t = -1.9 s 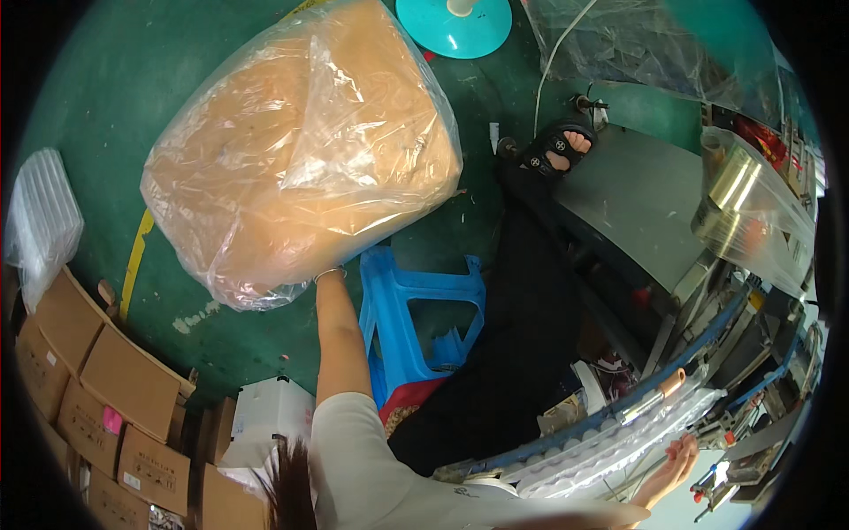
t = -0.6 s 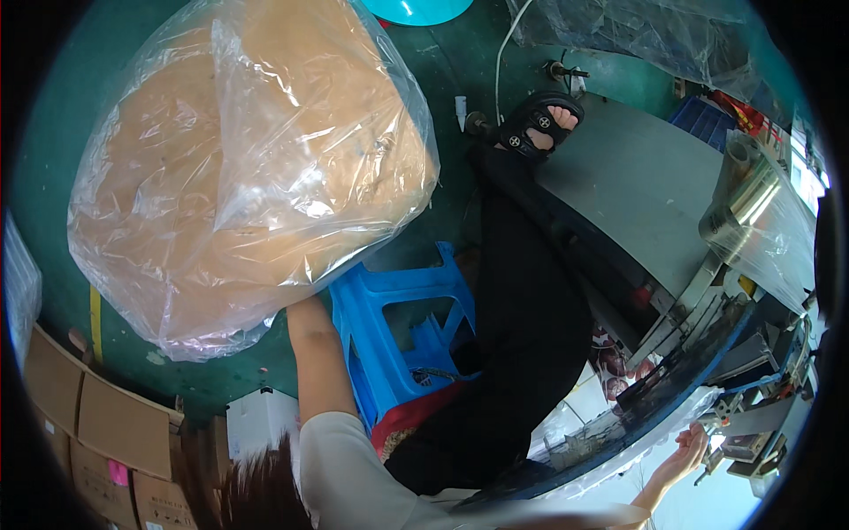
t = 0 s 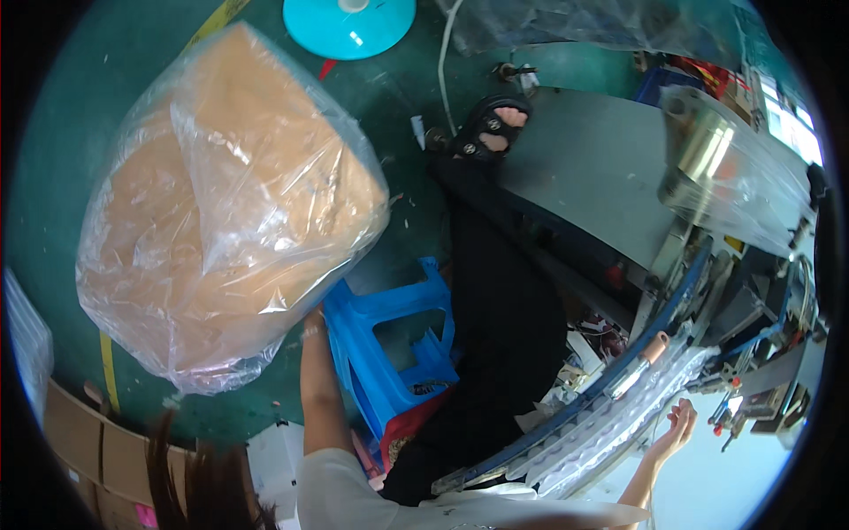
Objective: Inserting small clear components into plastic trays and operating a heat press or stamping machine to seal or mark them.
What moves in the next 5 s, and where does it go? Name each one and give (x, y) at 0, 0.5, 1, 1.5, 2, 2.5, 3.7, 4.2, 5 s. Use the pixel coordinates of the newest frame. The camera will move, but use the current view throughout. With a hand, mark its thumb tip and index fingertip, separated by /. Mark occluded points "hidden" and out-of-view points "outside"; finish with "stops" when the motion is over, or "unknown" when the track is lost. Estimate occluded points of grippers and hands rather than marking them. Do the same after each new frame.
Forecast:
clear plastic tube: hidden (316, 300) (309, 434) hidden hidden hidden (305, 275) (288, 253) (631, 436)
right hand: (688, 410)/(683, 402) (637, 427)/(635, 420) (548, 403)/(542, 395) (551, 400)/(549, 394) (559, 417)/(556, 411) (563, 418)/(561, 412) (557, 407)/(554, 401) (557, 406)/(555, 401) (634, 460)/(655, 459)

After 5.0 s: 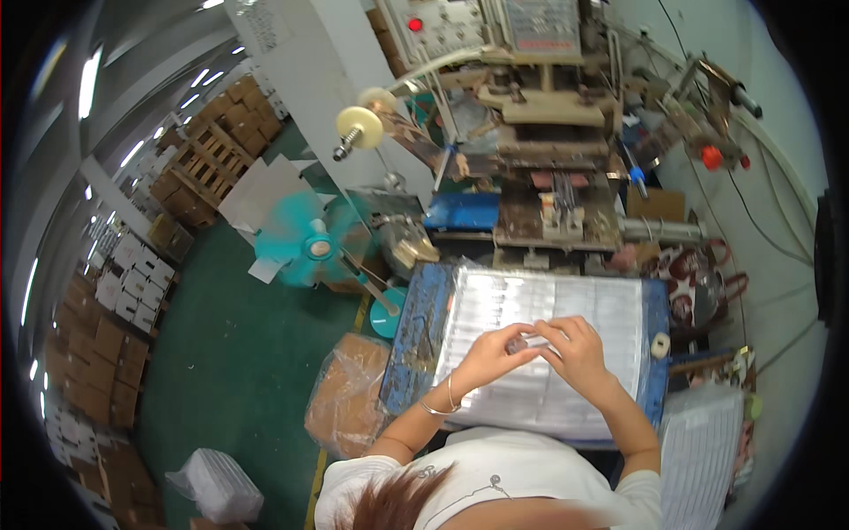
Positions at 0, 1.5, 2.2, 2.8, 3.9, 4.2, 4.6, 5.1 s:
clear plastic tube: (523, 343) (538, 175) (536, 175) (536, 174) (518, 185) (518, 185) (533, 177) (534, 228)
clear plastic tube: (564, 193) (538, 375) (540, 379) (538, 377) hidden hidden hidden hidden
clear plastic tube: hidden hidden hidden hidden hidden (565, 261) (582, 220) (529, 166)
left hand: (536, 355)/(532, 331) (540, 371)/(548, 371) (544, 378)/(553, 375) (541, 374)/(543, 372) (514, 395)/(517, 376) (504, 332)/(501, 312) (552, 229)/(545, 205) (554, 294)/(553, 269)
right hand: (544, 352)/(541, 327) (568, 179)/(576, 175) (565, 183)/(575, 173) (565, 181)/(574, 173) (585, 290)/(585, 277) (591, 287)/(589, 285) (616, 251)/(609, 245) (574, 192)/(578, 186)

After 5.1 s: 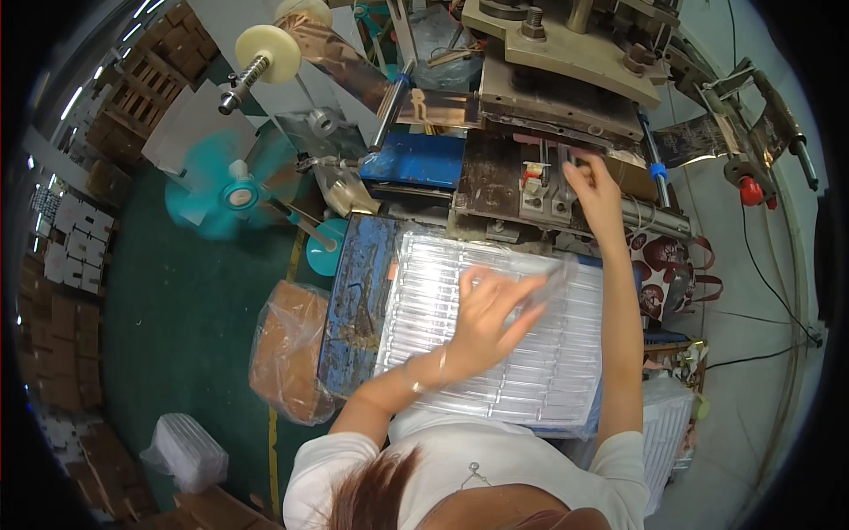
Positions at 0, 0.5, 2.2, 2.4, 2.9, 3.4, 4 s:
clear plastic tube: (552, 284) (473, 382) (469, 408) (472, 412) hidden hidden hidden
clear plastic tube: (565, 170) (529, 157) (543, 170) (543, 170) (543, 170) (543, 170) (560, 178)
clear plastic tube: hidden hidden hidden hidden hidden (574, 273) (622, 245)
left hand: (533, 310)/(539, 284) (485, 372)/(494, 371) (467, 423)/(477, 405) (462, 426)/(475, 409) (456, 419)/(474, 406) (453, 356)/(451, 330) (556, 214)/(555, 179)
right hand: (574, 170)/(578, 160) (570, 149)/(573, 140) (591, 156)/(585, 153) (593, 161)/(589, 157) (556, 282)/(562, 270) (578, 274)/(572, 274) (627, 233)/(620, 221)

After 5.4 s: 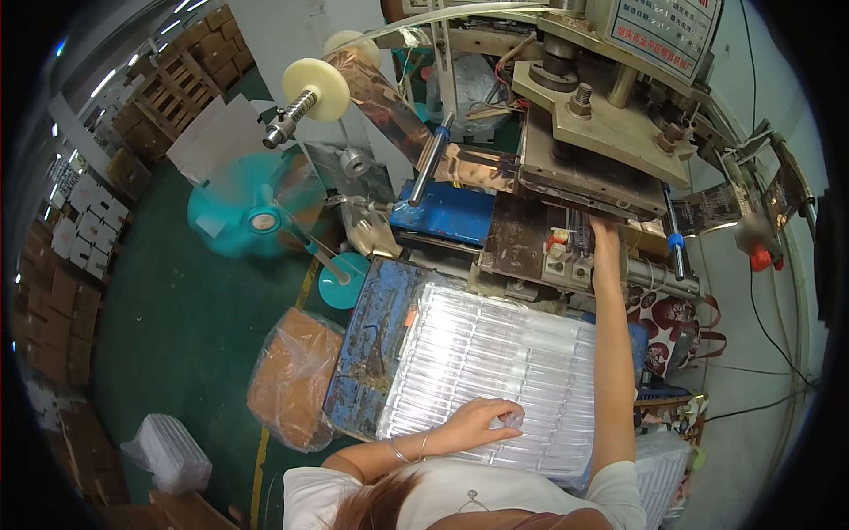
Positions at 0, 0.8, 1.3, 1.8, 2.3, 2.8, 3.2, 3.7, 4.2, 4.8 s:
clear plastic tube: (508, 421) (507, 421) (507, 421) (564, 324) hidden hidden hidden hidden hidden hidden
clear plastic tube: (584, 228) (580, 231) (582, 233) (570, 249) (570, 249) (570, 249) (582, 235) (527, 411) (501, 426) (491, 425)
clear plastic tube: hidden hidden hidden hidden (580, 358) (594, 345) (638, 314) (577, 229) (570, 228) (565, 229)
left hand: (518, 434)/(520, 414) (512, 426)/(518, 407) (509, 423)/(511, 403) (565, 337)/(575, 317) (530, 328)/(540, 316) (520, 316)/(524, 289) (593, 257)/(595, 231) (530, 421)/(531, 402) (509, 410)/(519, 410) (504, 409)/(507, 411)
right hand: (593, 211)/(596, 201) (590, 210)/(592, 201) (593, 212)/(595, 203) (587, 343)/(588, 339) (565, 364)/(571, 352) (609, 337)/(599, 325) (651, 297)/(643, 285) (583, 218)/(591, 218) (588, 212)/(594, 205) (593, 212)/(598, 202)

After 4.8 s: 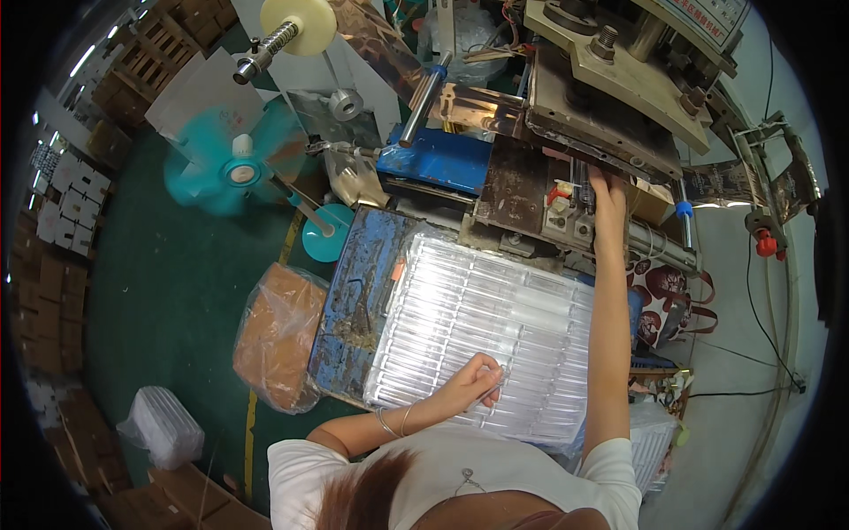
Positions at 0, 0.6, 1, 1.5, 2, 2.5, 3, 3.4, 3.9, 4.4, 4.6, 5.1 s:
clear plastic tube: (488, 394) (488, 403) (493, 403) (491, 404) (489, 401) (568, 299) hidden hidden hidden hidden hidden hidden
clear plastic tube: (582, 182) (582, 180) (581, 179) (584, 181) (588, 183) (586, 205) (586, 205) (586, 205) (597, 188) (529, 369) (523, 378) (520, 376)
clear plastic tube: hidden hidden hidden hidden hidden hidden (552, 324) (601, 297) (632, 238) (585, 178) stops
left hand: (498, 373)/(500, 375) (502, 386)/(503, 394) (503, 394)/(503, 398) (501, 390)/(502, 394) (497, 387)/(499, 391) (561, 318)/(566, 299) (528, 303)/(532, 276) (511, 289)/(509, 259) (603, 213)/(607, 188) (533, 385)/(534, 361) (530, 394)/(532, 372) (524, 393)/(526, 372)

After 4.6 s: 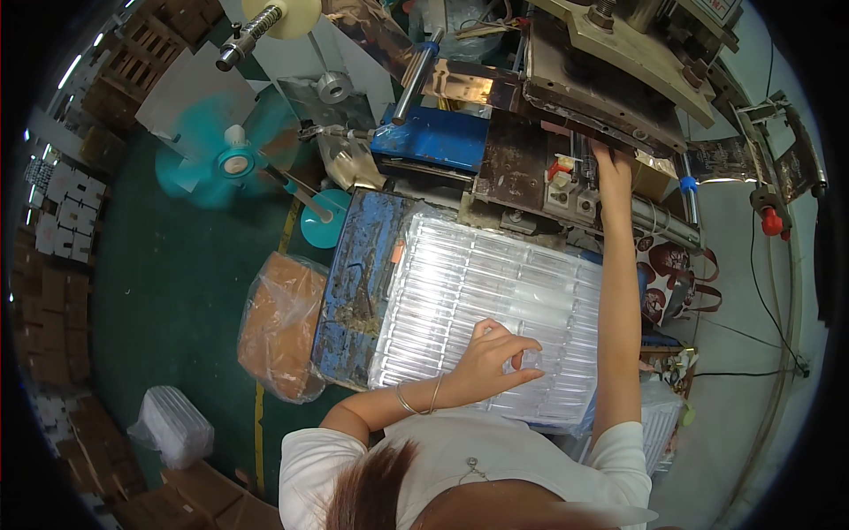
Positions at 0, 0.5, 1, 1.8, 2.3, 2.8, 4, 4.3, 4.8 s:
clear plastic tube: (528, 360) (525, 358) (524, 362) (520, 362) (523, 364) (533, 338) hidden hidden hidden
clear plastic tube: (584, 152) (585, 156) (581, 153) (583, 156) (581, 155) (584, 162) (584, 162) (579, 155) (544, 328)
clear plastic tube: hidden hidden hidden hidden hidden hidden (609, 275) (640, 252) (585, 158)
left hand: (536, 376)/(537, 353) (530, 374)/(531, 352) (528, 378)/(530, 356) (525, 377)/(528, 355) (523, 378)/(526, 356) (533, 352)/(533, 331) (525, 252)/(525, 220) (591, 198)/(596, 167) (551, 341)/(553, 314)
right hand: (596, 139)/(598, 133) (598, 141)/(599, 132) (596, 142)/(594, 134) (596, 142)/(595, 132) (596, 143)/(592, 133) (637, 196)/(635, 187) (611, 291)/(608, 280) (657, 253)/(650, 234) (594, 151)/(600, 149)

